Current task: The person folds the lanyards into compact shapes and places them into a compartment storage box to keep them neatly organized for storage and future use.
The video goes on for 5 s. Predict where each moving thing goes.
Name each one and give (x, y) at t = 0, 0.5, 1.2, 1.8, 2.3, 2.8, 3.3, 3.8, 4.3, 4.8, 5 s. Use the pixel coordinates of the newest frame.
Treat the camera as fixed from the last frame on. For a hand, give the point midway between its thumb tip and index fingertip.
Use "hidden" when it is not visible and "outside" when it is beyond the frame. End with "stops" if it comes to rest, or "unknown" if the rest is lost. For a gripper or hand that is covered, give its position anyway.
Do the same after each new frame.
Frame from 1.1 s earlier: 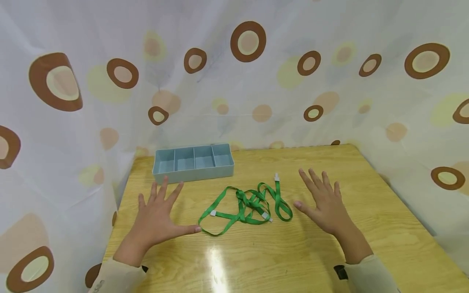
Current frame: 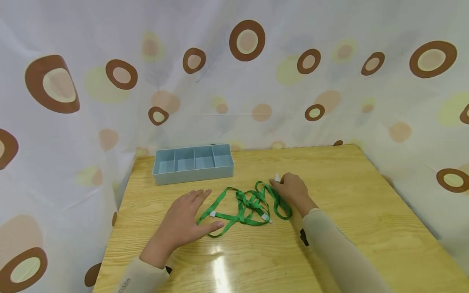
green lanyard with white clip: (278, 198) (279, 195) (259, 191) (244, 185) (235, 180) (240, 184) (236, 181) (238, 180) (237, 190) (224, 198) (227, 193)
left hand: (223, 203) (229, 202) (236, 196) (207, 181) (178, 175) (179, 180) (174, 174) (172, 175) (178, 174) (218, 169) (228, 170)
right hand: (280, 187) (278, 182) (242, 199) (267, 187) (303, 188) (310, 183) (307, 172) (317, 175) (308, 174) (250, 177) (239, 178)

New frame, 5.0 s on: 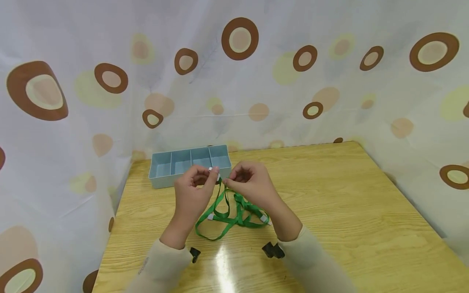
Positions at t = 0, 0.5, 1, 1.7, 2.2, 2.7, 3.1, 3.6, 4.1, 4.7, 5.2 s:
green lanyard with white clip: (222, 197) (224, 195) (222, 190) (210, 180) (201, 177) (209, 179) (215, 185) (226, 190) (227, 187) (226, 191) (226, 195)
left hand: (222, 173) (227, 176) (222, 175) (203, 164) (182, 160) (185, 166) (196, 170) (230, 180) (233, 184) (226, 180) (229, 184)
right hand: (234, 180) (229, 179) (232, 182) (227, 204) (239, 195) (250, 186) (255, 182) (240, 180) (239, 177) (235, 186) (234, 196)

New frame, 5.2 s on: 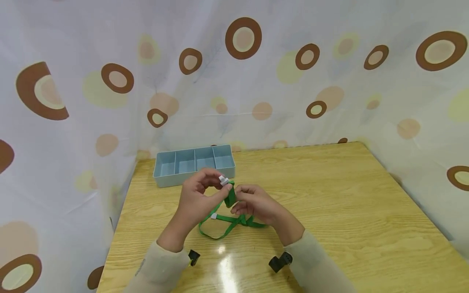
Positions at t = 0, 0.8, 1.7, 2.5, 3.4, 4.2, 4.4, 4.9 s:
green lanyard with white clip: (229, 193) (234, 198) (232, 185) (229, 188) (229, 191) (233, 196) (229, 194) (225, 160)
left hand: (233, 182) (237, 190) (235, 183) (231, 175) (234, 185) (239, 191) (236, 189) (182, 168)
right hand: (238, 195) (241, 189) (235, 187) (237, 202) (240, 194) (241, 192) (238, 190) (233, 160)

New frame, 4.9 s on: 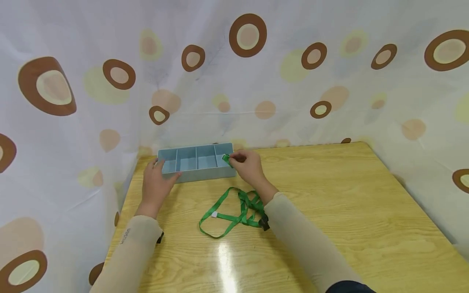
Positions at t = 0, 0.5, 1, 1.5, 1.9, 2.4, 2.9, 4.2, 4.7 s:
green lanyard with white clip: (243, 212) (243, 212) (243, 212) (243, 212) (236, 210) (239, 212) (240, 211) (230, 201) (232, 199)
left hand: (183, 166) (177, 168) (176, 169) (208, 183) (230, 199) (241, 207) (241, 208) (251, 173) (247, 168)
right hand: (234, 158) (229, 160) (246, 181) (270, 215) (268, 214) (276, 209) (273, 217) (253, 182) (247, 175)

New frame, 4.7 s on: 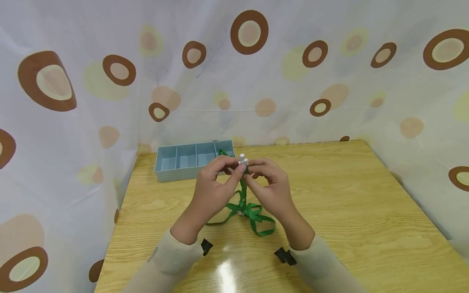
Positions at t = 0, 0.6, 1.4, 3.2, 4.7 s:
green lanyard with white clip: (243, 194) (245, 178) (216, 158) (191, 185) (223, 161)
green lanyard with white clip: (254, 216) (254, 216) (281, 199) hidden (295, 205)
left hand: (249, 166) (228, 144) (153, 134) (196, 151) (183, 129)
right hand: (249, 173) (249, 178) (290, 184) unknown

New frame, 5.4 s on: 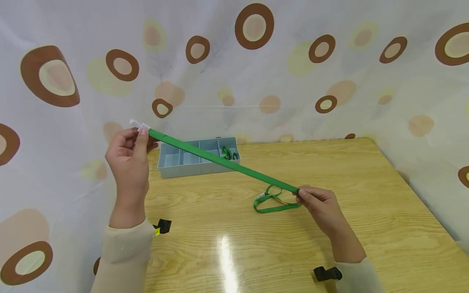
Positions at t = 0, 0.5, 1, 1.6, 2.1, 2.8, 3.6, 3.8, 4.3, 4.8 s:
green lanyard with white clip: (219, 160) (227, 172) (241, 204) (247, 201) (236, 199) (232, 178) (227, 178) (228, 178) (233, 196) (238, 195)
left hand: (156, 130) (171, 139) (239, 169) (255, 183) (247, 174) (234, 159) (209, 156) (208, 159) (234, 175) (245, 184)
right hand: (300, 192) (309, 182) (268, 177) (258, 175) (253, 183) (238, 204) (265, 202) (271, 196) (258, 184) (250, 181)

